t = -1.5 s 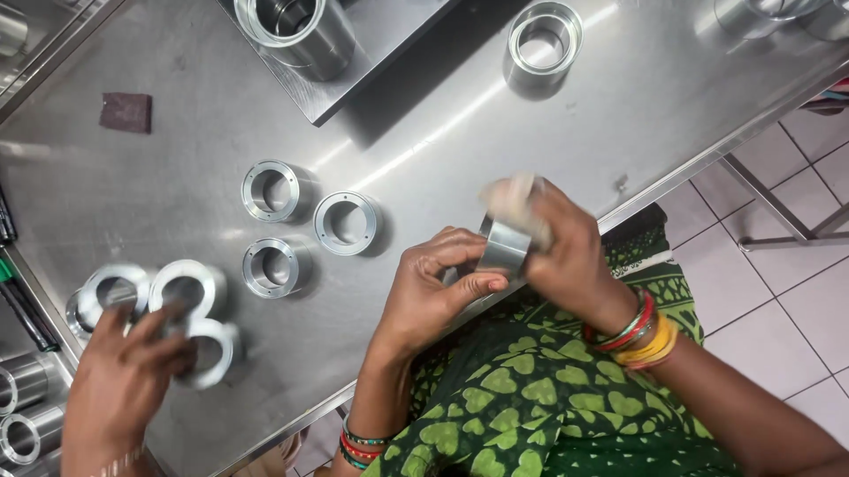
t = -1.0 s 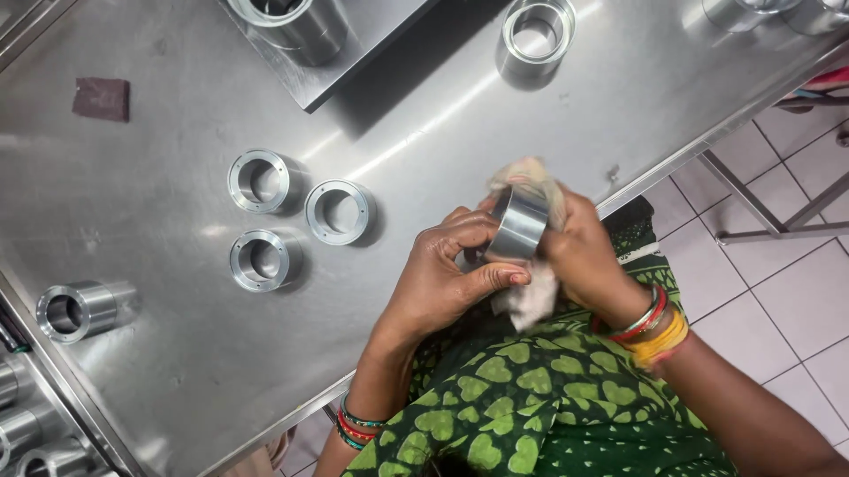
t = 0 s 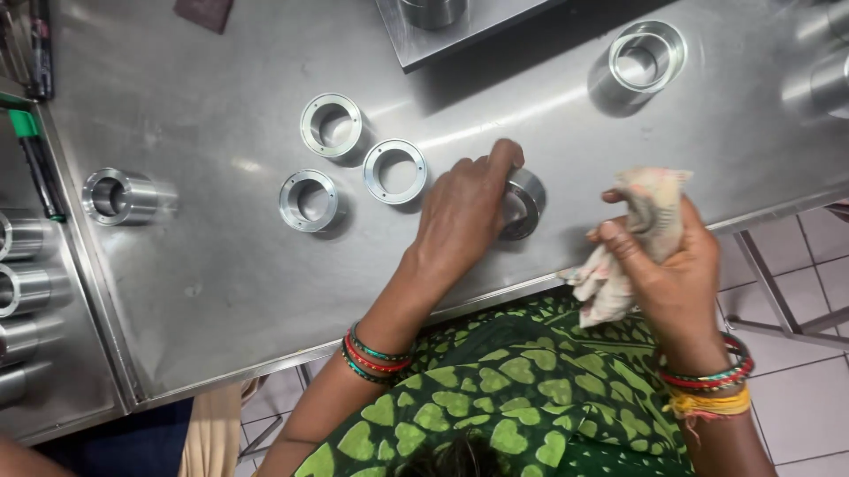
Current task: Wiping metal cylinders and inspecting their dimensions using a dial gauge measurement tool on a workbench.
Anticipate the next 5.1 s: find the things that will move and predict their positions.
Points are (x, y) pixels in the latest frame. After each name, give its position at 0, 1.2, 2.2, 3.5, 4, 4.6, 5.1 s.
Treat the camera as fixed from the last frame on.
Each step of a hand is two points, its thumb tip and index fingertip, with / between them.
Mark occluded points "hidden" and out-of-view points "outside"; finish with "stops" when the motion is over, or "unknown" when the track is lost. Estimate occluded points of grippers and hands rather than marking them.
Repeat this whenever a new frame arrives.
beige wiping cloth: (637, 238) (584, 206) (627, 234) (551, 240) (569, 224) (557, 236) (439, 170)
wide steel cylinder: (517, 204) (388, 194) hidden hidden hidden hidden hidden
wide steel cylinder: (639, 64) (554, 236) (557, 206) (491, 207) (223, 220) (223, 220) hidden
left hand: (495, 187)/(508, 156) (565, 266)/(559, 246) (529, 226)/(542, 177) (465, 207)/(468, 165) (216, 236)/(223, 179) (558, 216)/(579, 152) (453, 133)/(438, 75)
right hand: (609, 225)/(620, 188) (542, 225)/(567, 203) (581, 239)/(612, 181) (523, 219)/(534, 184) (527, 209)/(539, 172) (598, 178)/(529, 163) (580, 206)/(561, 185)

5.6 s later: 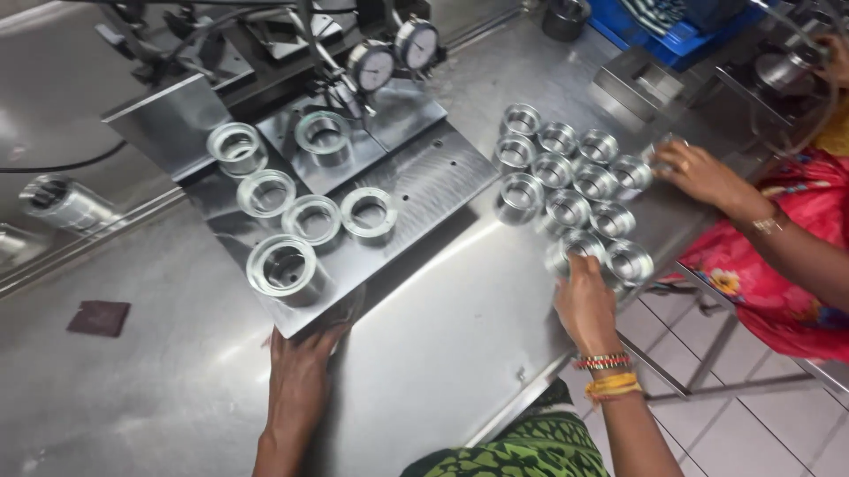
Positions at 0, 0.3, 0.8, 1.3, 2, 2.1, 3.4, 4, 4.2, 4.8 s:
beige wiping cloth: (304, 373) (279, 350) (290, 354) stops
steel ring: (581, 250) (557, 259) (414, 113) (402, 99) (456, 150) (500, 222) (441, 430) stops
steel ring: (566, 211) (566, 211) (566, 211) (566, 211) (570, 227) (571, 167) (437, 116) (442, 332) (433, 345) (390, 399)
steel ring: (519, 196) (519, 196) (519, 196) (519, 196) (519, 196) (519, 196) (563, 242) (426, 116) (414, 93) (418, 104)
steel ring: (552, 174) (552, 174) (552, 174) (552, 174) (552, 174) (552, 174) (552, 174) (552, 174) (552, 174) (564, 189)
left hand: (311, 364)/(338, 318) (354, 360)/(359, 318) (403, 381)/(413, 363) (448, 194)/(445, 166) (458, 181)/(461, 164) (484, 258)/(493, 242) (443, 139)/(431, 118) (452, 346)/(435, 336) (458, 329)/(426, 339) (445, 132)/(436, 111)
right hand: (556, 281)/(569, 252) (558, 277)/(567, 261) (432, 136)/(419, 123) (441, 135)/(432, 105) (568, 239)/(577, 230) (560, 195)/(562, 179) (547, 265)/(553, 247) (439, 141)/(429, 129) (435, 120)/(412, 103) (550, 221)/(559, 194)

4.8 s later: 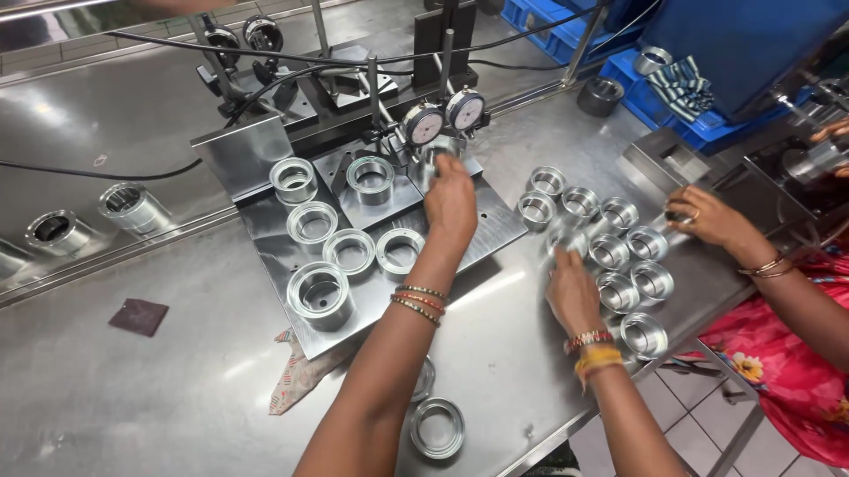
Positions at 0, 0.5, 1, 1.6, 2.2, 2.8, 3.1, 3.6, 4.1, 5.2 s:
steel ring: (438, 159) (467, 348) (446, 382) (446, 382) (446, 382) (434, 396) (420, 409) (420, 409) hidden hidden
steel ring: (566, 244) (511, 195) (436, 152) (458, 170) (456, 331) (405, 341) stops
steel ring: (608, 253) (608, 253) (608, 253) (577, 267) (472, 179) (427, 143) (509, 244) (467, 390) stops
green-tinted steel ring: (370, 179) (370, 179) (370, 179) (370, 179) (370, 179) (370, 179) (370, 179) (370, 179) (412, 188) (437, 138)
left hand: (460, 185)/(453, 166) (459, 369)/(461, 369) (461, 268)/(453, 266) (465, 194)/(464, 186) (464, 370)/(452, 354) (456, 416)/(433, 386) (434, 413)/(413, 420) (456, 393)/(409, 352) (444, 392)/(411, 346) (443, 390)/(412, 349)
right hand: (553, 273)/(563, 249) (515, 216)/(515, 200) (446, 167)/(430, 157) (566, 295)/(574, 267) (491, 197)/(478, 184) (431, 163)/(424, 159) (503, 264)/(502, 256) (452, 261)/(453, 253) (417, 214)/(413, 197) (469, 108)/(465, 104)

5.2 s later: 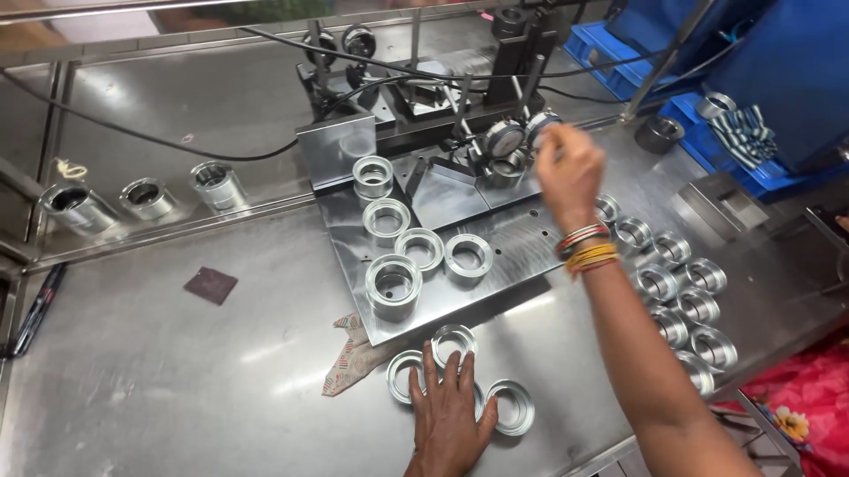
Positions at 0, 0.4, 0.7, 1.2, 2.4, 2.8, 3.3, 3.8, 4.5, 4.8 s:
green-tinted steel ring: (505, 167) (505, 167) (505, 167) (505, 167) (504, 189) (444, 190) (438, 186) stops
steel ring: (667, 327) (667, 327) (667, 327) (667, 327) (667, 327) (667, 327) (667, 327) (624, 325) (505, 169) (513, 168)
right hand: (546, 136)/(542, 132) (531, 71)/(524, 88) (503, 82)/(505, 104) (502, 79)/(506, 105) (504, 214)/(503, 196) (457, 208)/(445, 197) (601, 274)/(610, 254) (613, 329)/(626, 329) (505, 191)/(499, 179) (504, 185)/(502, 179)

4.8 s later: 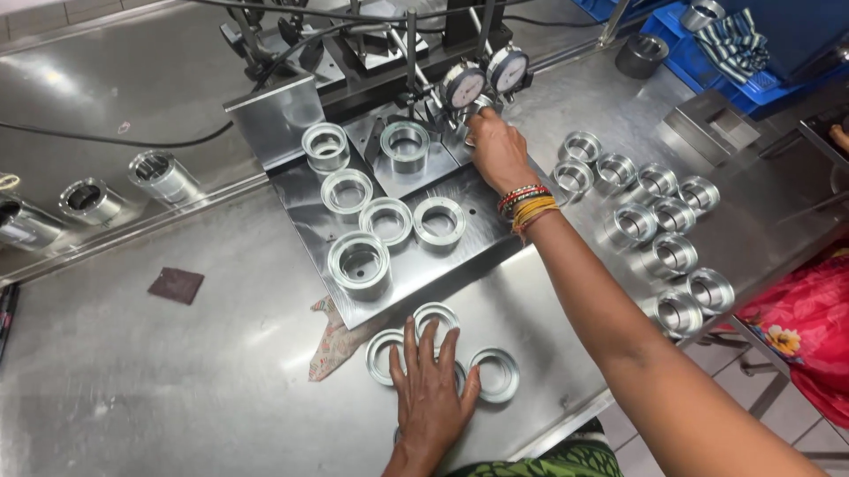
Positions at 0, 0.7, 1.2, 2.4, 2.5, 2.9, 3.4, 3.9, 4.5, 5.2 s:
steel ring: (479, 118) (486, 331) (465, 336) stops
steel ring: (678, 313) (678, 313) (646, 298) (487, 179) (517, 240) (510, 345) (515, 344) (515, 344) (515, 344) (515, 357)
steel ring: (674, 253) (674, 253) (674, 253) (674, 253) (674, 253) (674, 253) (628, 289) (495, 180) (439, 125) (520, 324)
left hand: (475, 369)/(449, 332) (470, 402)/(476, 340) (477, 389)/(463, 351) (474, 388)/(458, 358) (474, 380)/(458, 351) (461, 375)/(456, 331) (460, 380)/(456, 336) (464, 386)/(457, 339) (455, 384)/(446, 341) (524, 368)/(495, 311)
right hand: (473, 136)/(471, 130) (495, 349)/(489, 333) (626, 309)/(638, 298) (494, 194)/(500, 188) (528, 257)/(530, 253) (517, 360)/(506, 344) (615, 294)/(624, 281) (509, 191)/(511, 183) (454, 144)/(449, 128) (527, 313)/(519, 297)

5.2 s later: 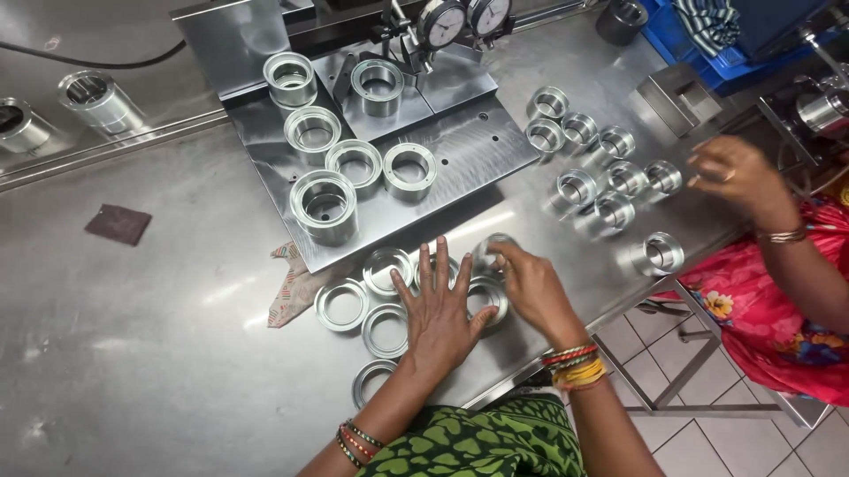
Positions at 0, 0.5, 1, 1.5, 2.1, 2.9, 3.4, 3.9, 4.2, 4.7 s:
steel ring: (435, 272) (404, 288) (377, 300) (377, 300) (377, 300) hidden hidden hidden hidden hidden
steel ring: (483, 302) (462, 332) (448, 341) stops
steel ring: (496, 254) (430, 290) (430, 290) (430, 290) (430, 290) (431, 269) (441, 276) stops
steel ring: (574, 189) (553, 219) (494, 96) (431, 65) (510, 239) (481, 301) stops
steel ring: (613, 211) (613, 211) (613, 211) (613, 211) (613, 211) (579, 218) (435, 74) (411, 50) (434, 158) (421, 247)
left hand: (491, 311)/(466, 256) (452, 335)/(442, 289) (438, 347)/(423, 297) (441, 332)/(390, 274) (442, 309)/(395, 278) (472, 316)/(441, 265) (469, 313)/(443, 279) (462, 312)/(437, 282) (464, 315)/(442, 295) (468, 319)/(446, 262)
right hand: (498, 259)/(492, 243) (538, 236)/(548, 218) (501, 120)/(500, 107) (434, 86)/(429, 73) (516, 257)/(519, 243) (560, 234)/(572, 224) (475, 108)/(470, 95) (435, 76)/(432, 62) (485, 164)/(488, 151) (462, 243)/(449, 234)

